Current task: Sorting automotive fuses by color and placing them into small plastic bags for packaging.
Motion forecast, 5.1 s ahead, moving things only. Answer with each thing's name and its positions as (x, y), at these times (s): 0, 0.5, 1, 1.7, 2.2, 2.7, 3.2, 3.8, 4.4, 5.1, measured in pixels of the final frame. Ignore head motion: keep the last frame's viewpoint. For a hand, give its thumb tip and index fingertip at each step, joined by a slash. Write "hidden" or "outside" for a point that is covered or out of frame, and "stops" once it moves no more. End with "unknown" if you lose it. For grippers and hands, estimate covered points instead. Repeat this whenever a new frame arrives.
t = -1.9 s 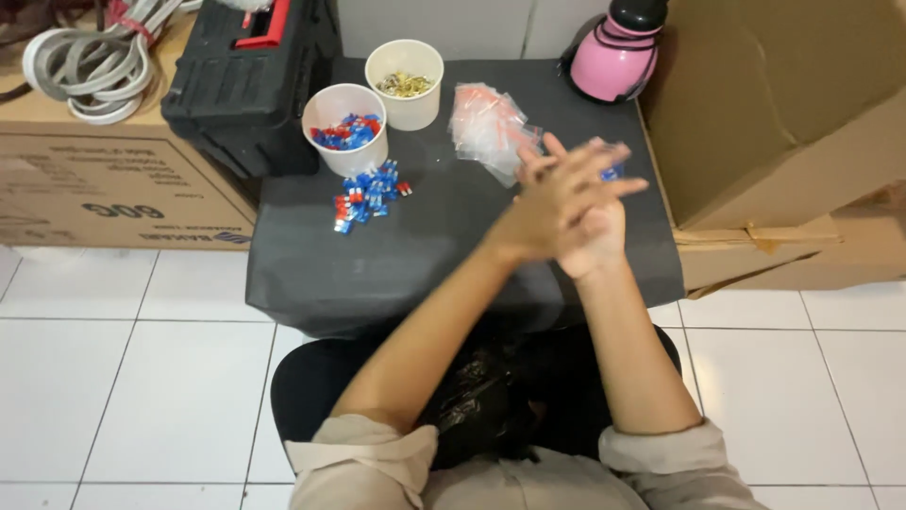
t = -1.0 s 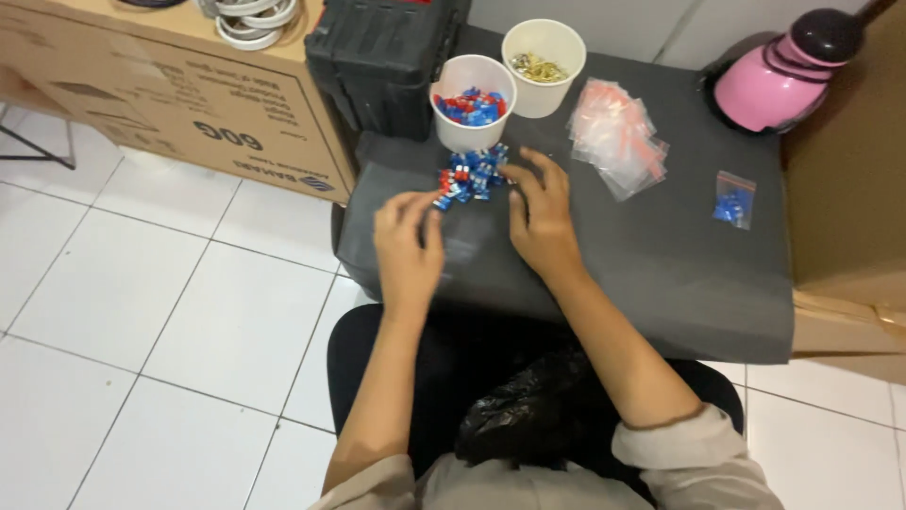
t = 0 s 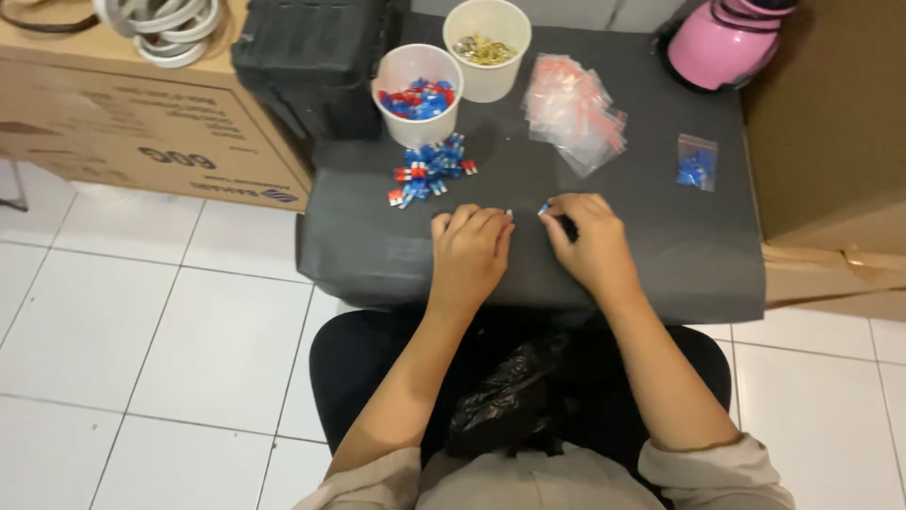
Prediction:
blue blade fuse: (508, 214) (585, 207) (599, 200) (613, 198) stops
blue blade fuse: (545, 208) (607, 210) (610, 205) (626, 200) stops
blue blade fuse: hidden hidden hidden hidden hidden (429, 202) (451, 196) (526, 201) (612, 218) (615, 207)
blue blade fuse: hidden hidden hidden hidden hidden (464, 201) (516, 216) (555, 214) (632, 223) (627, 208)
left hand: (512, 227)/(511, 220) (576, 209)/(588, 204) (599, 207)/(609, 195) (609, 200)/(612, 192) (433, 219)/(417, 192) (432, 213)/(428, 212) (456, 203)/(454, 209) (520, 223)/(527, 207) (611, 227)/(605, 225) (612, 219)/(613, 196)
right hand: (546, 217)/(549, 215) (622, 210)/(616, 201) (627, 207)/(623, 193) (635, 204)/(636, 188) (491, 222)/(474, 196) (468, 215)/(466, 196) (520, 217)/(520, 209) (562, 224)/(558, 211) (642, 226)/(639, 219) (636, 206)/(640, 173)

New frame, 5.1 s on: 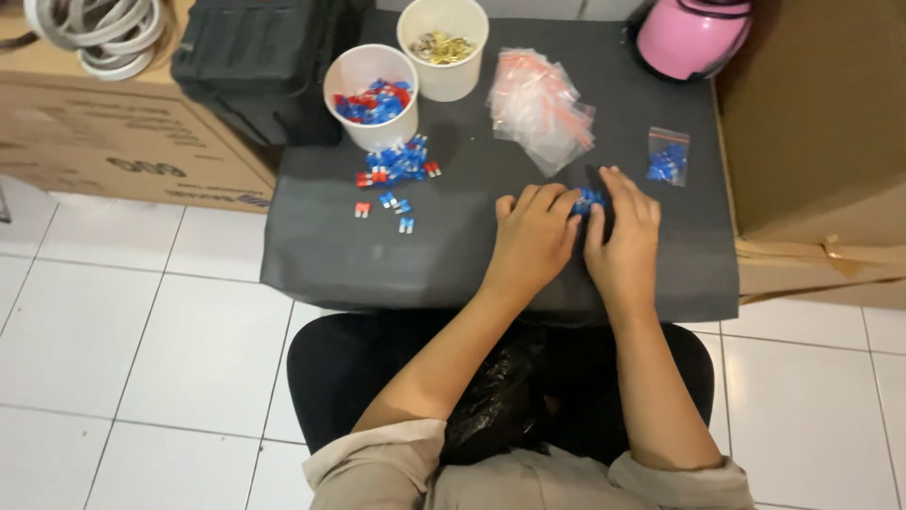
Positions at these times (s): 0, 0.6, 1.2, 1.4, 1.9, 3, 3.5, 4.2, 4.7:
blue blade fuse: (406, 225) (406, 225) (543, 215) (564, 203) (569, 200) hidden hidden hidden hidden
blue blade fuse: (402, 207) (400, 207) (600, 232) (603, 220) (602, 215) (598, 212) (598, 212) (598, 212) hidden
blue blade fuse: hidden hidden hidden hidden hidden (411, 205) (432, 224) (573, 201) hidden
blue blade fuse: hidden hidden hidden hidden hidden (426, 186) (464, 221) (608, 200) hidden
left hand: (577, 220)/(577, 195) (410, 249)/(401, 226) (570, 272)/(540, 217) (591, 262)/(563, 209) (587, 259)/(568, 202) (411, 227)/(409, 214) (445, 243)/(442, 231) (586, 246)/(580, 203) (536, 248)/(535, 210)
right hand: (599, 206)/(601, 172) (421, 230)/(399, 205) (603, 239)/(600, 231) (615, 227)/(604, 217) (608, 216)/(619, 181) (440, 202)/(419, 200) (488, 234)/(464, 226) (621, 220)/(606, 199) (561, 201)/(569, 171)

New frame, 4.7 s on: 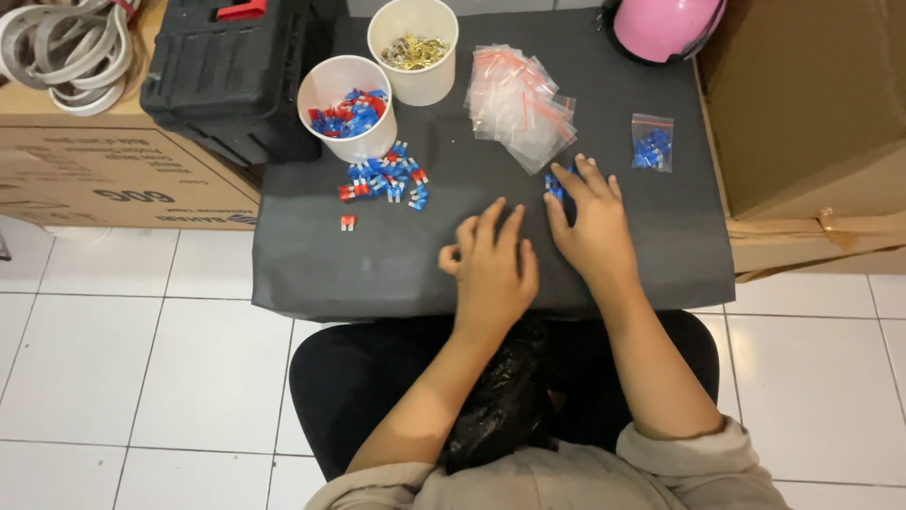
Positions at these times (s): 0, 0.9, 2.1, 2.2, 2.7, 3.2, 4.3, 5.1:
stack of clear zip bags: (520, 106) (520, 106) (520, 106) (520, 106) (518, 101) (507, 84) (497, 84) (490, 82)
left hand: (525, 249)/(520, 211) (449, 247)/(435, 227) (545, 240)/(538, 199) (546, 236)/(535, 194) (525, 174)/(517, 99) (506, 120)/(498, 79) (473, 74)/(475, 66) (484, 79)/(483, 81)
right hand: (547, 198)/(553, 167) (468, 248)/(457, 222) (543, 196)/(552, 185) (540, 196)/(548, 183) (531, 175)/(539, 107) (520, 129)/(517, 65) (506, 143)/(504, 72) (504, 107)/(512, 46)

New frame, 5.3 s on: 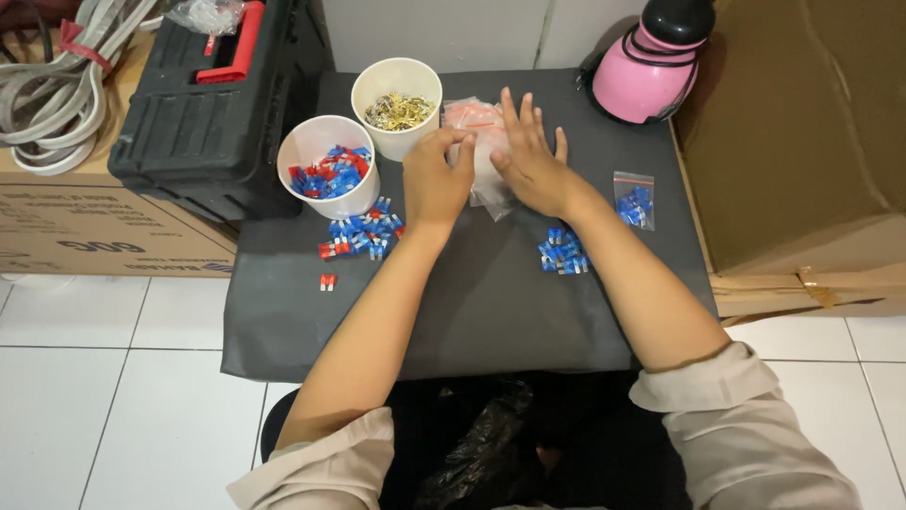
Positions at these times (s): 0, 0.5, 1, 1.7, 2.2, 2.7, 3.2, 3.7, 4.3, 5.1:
small clear zip bag: (481, 159) (509, 154) (498, 169) (508, 174) (502, 176) (504, 176) (517, 174) (509, 165) (497, 157) (498, 158)
blue blade fuse: hidden hidden hidden hidden hidden hidden hidden hidden (559, 231) (546, 203)
left hand: (469, 138)/(475, 141) (501, 141)/(497, 145) (500, 144)/(497, 131) (525, 148)/(516, 138) (502, 147)/(496, 150) (500, 160)/(493, 168) (529, 162)/(535, 123) (531, 162)/(526, 124) (526, 154)/(519, 131) (530, 162)/(515, 136)
right hand: (488, 150)/(506, 94) (539, 129)/(525, 115) (512, 157)/(508, 140) (506, 150)/(515, 137) (507, 149)/(516, 137) (509, 155)/(510, 152) (520, 154)/(525, 135) (532, 157)/(525, 133) (557, 206)/(556, 192) (555, 206)/(551, 193)

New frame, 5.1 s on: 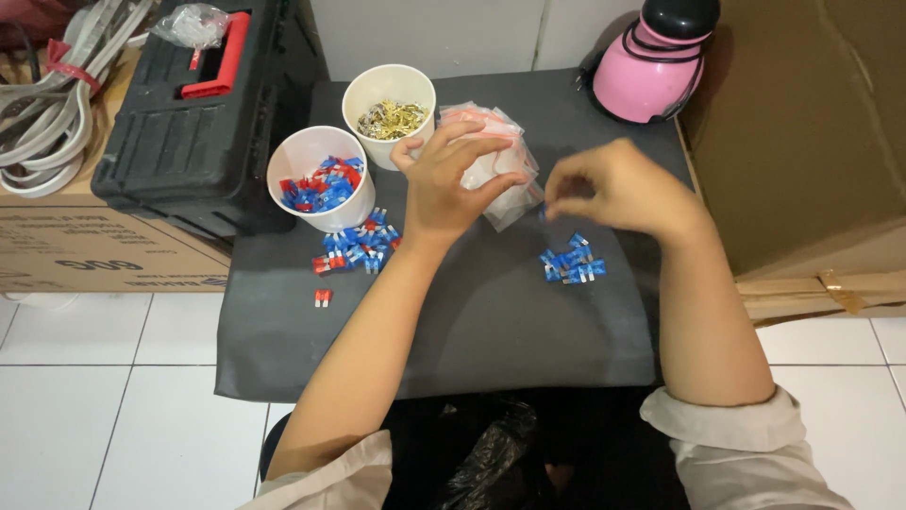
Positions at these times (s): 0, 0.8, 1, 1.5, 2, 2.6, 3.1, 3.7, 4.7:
small clear zip bag: (493, 169) (508, 185) (507, 186) (502, 179) (501, 179) (497, 177) (507, 183) (506, 185) (498, 179)
blue blade fuse: (545, 214) (525, 172) (524, 174) hidden hidden hidden hidden hidden hidden
left hand: (527, 171)/(509, 146) (534, 198)/(531, 156) (534, 199)/(531, 158) (521, 179)/(524, 141) (521, 179)/(523, 141) (519, 181)/(517, 139) (522, 190)/(529, 152) (520, 186)/(528, 153) (493, 156)/(517, 130)
right hand: (555, 217)/(550, 204) (534, 161)/(531, 167) (534, 162)/(529, 167) (541, 202)/(543, 198) (534, 264)/(539, 251) (524, 242)/(525, 234) (536, 158)/(530, 161) (534, 155)/(522, 163) (556, 240)/(559, 228)

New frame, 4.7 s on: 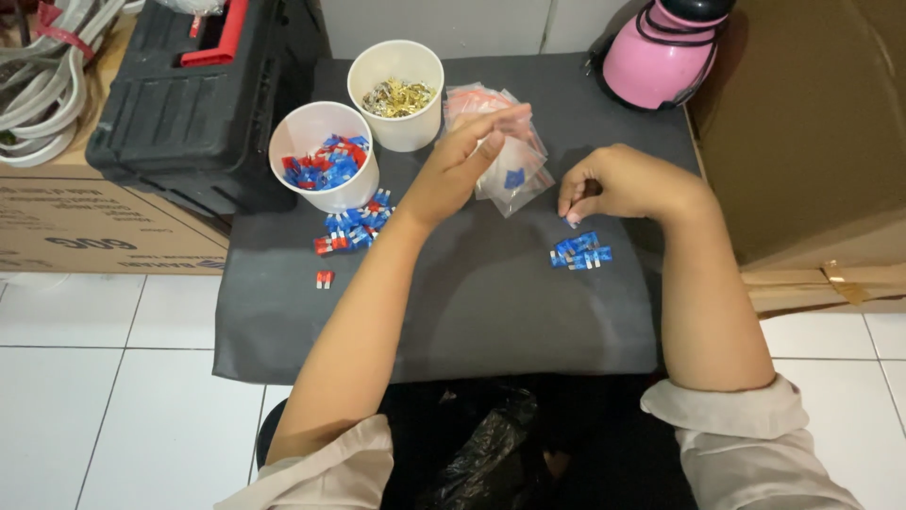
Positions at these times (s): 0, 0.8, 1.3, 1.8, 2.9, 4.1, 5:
small clear zip bag: (510, 159) (519, 163) (518, 171) (519, 176) (501, 143) (513, 182) (497, 144)
blue blade fuse: (573, 221) (568, 119) (530, 148) hidden hidden hidden hidden
blue blade fuse: hidden hidden hidden hidden (554, 235) (526, 153) hidden
left hand: (505, 134)/(530, 109) (524, 164)/(539, 127) (528, 179)/(539, 142) (531, 177)/(549, 151) (483, 119)/(503, 81) (530, 168)/(543, 148) (475, 116)/(506, 89)
right hand: (563, 225)/(566, 213) (578, 116)/(578, 109) (548, 138)/(541, 146) (546, 154)/(528, 127) (543, 233)/(547, 221) (545, 144)/(537, 155) (556, 278)/(544, 251)

